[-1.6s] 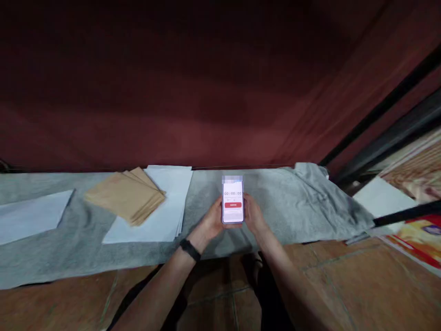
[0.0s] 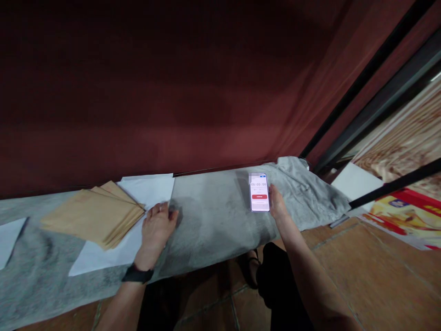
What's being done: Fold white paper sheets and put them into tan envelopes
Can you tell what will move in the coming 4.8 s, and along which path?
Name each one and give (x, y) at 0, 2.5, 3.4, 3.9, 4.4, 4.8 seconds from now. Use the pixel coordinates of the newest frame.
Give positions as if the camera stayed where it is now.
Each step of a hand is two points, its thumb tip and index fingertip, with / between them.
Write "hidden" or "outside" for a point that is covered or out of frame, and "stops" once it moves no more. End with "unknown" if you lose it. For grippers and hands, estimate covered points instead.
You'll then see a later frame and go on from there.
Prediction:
smartphone: (259, 191) hidden (281, 194) stops
white paper sheet: (140, 225) (191, 213) (221, 210) (217, 211) stops
left hand: (175, 211)/(168, 204) (215, 214)/(213, 219) (218, 207)/(217, 203) (200, 207)/(191, 198) unknown

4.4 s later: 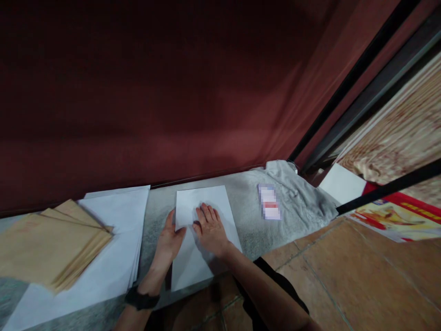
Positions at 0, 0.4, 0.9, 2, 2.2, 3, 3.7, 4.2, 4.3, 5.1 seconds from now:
right hand: (194, 225)/(197, 209) (206, 223)/(210, 207) (191, 229)/(193, 212) (197, 228)/(196, 212) (198, 226)/(197, 211) (206, 220)/(210, 204) (207, 222)/(207, 208) (218, 218)/(219, 204) (213, 221)/(213, 207) (218, 226)/(218, 210)

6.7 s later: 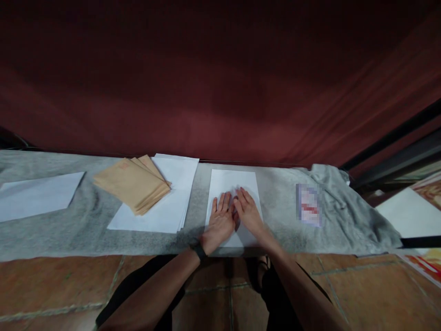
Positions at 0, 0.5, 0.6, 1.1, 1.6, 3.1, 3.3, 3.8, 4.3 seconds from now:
white paper sheet: (234, 206) (233, 206) (233, 206) (234, 207) (234, 206) (233, 195) (232, 196) stops
left hand: (235, 212)/(234, 199) (221, 220)/(216, 201) (221, 234)/(221, 211) (210, 248)/(225, 231) (210, 240)/(229, 230) (210, 205)/(210, 209) (209, 205)/(208, 209) (207, 205)/(206, 195) (207, 207)/(211, 200)
right hand: (238, 201)/(236, 191) (255, 209)/(254, 197) (260, 211)/(255, 200) (267, 228)/(254, 210) (266, 232)/(254, 214) (255, 201)/(257, 209) (255, 201)/(256, 209) (255, 204)/(256, 209) (255, 206)/(257, 209)

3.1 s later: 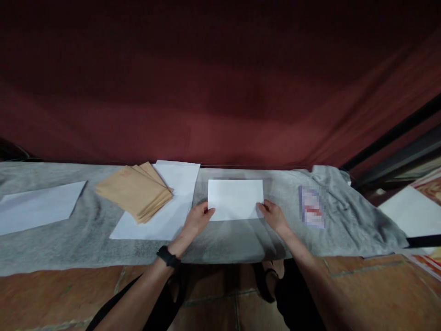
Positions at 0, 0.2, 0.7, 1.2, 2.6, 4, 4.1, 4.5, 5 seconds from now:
left hand: (213, 210)/(214, 215) (212, 210)/(212, 214) (210, 210)/(209, 200) (210, 212)/(214, 205) (223, 215)/(221, 199) (222, 201)/(217, 188) (221, 201)/(215, 188) (225, 207)/(221, 192) (233, 219)/(231, 203)
right hand: (258, 205)/(261, 213) (258, 205)/(259, 212) (258, 208)/(260, 212) (258, 209)/(260, 212) (241, 206)/(245, 193) (244, 201)/(249, 190) (246, 202)/(253, 190) (247, 203)/(254, 192) (238, 215)/(244, 200)

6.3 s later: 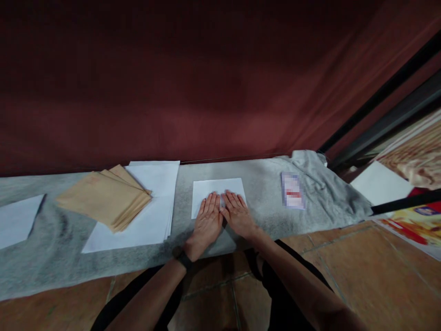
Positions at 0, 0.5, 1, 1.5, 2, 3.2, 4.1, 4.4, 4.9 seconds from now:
left hand: (219, 213)/(219, 198) (210, 209)/(205, 194) (207, 207)/(200, 193) (218, 207)/(219, 192) (215, 203)/(211, 189) (215, 203)/(211, 189) (215, 202)/(210, 189) (220, 205)/(219, 191) (209, 205)/(207, 191)
right hand: (222, 209)/(223, 196) (229, 207)/(233, 191) (232, 207)/(236, 191) (223, 206)/(222, 194) (228, 200)/(229, 189) (296, 184)/(295, 183) (297, 182)/(295, 181) (240, 192)/(237, 184) (218, 204)/(220, 190)

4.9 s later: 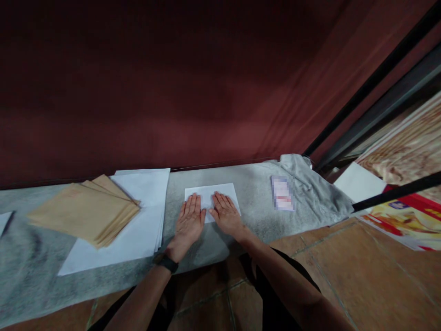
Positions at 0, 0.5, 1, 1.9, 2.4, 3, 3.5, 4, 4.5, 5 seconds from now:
left hand: (202, 212)/(199, 198) (196, 210)/(189, 196) (205, 208)/(202, 196) (213, 215)/(214, 198) (204, 215)/(197, 202) (219, 220)/(220, 205) (211, 206)/(210, 193) (206, 206)/(197, 193) (211, 213)/(212, 199) (212, 215)/(207, 199)
right hand: (211, 211)/(212, 197) (227, 201)/(230, 191) (211, 204)/(212, 193) (210, 213)/(211, 198) (225, 213)/(231, 198) (218, 211)/(213, 201) (215, 201)/(216, 191) (226, 200)/(232, 188) (214, 213)/(211, 201) (219, 209)/(220, 195)

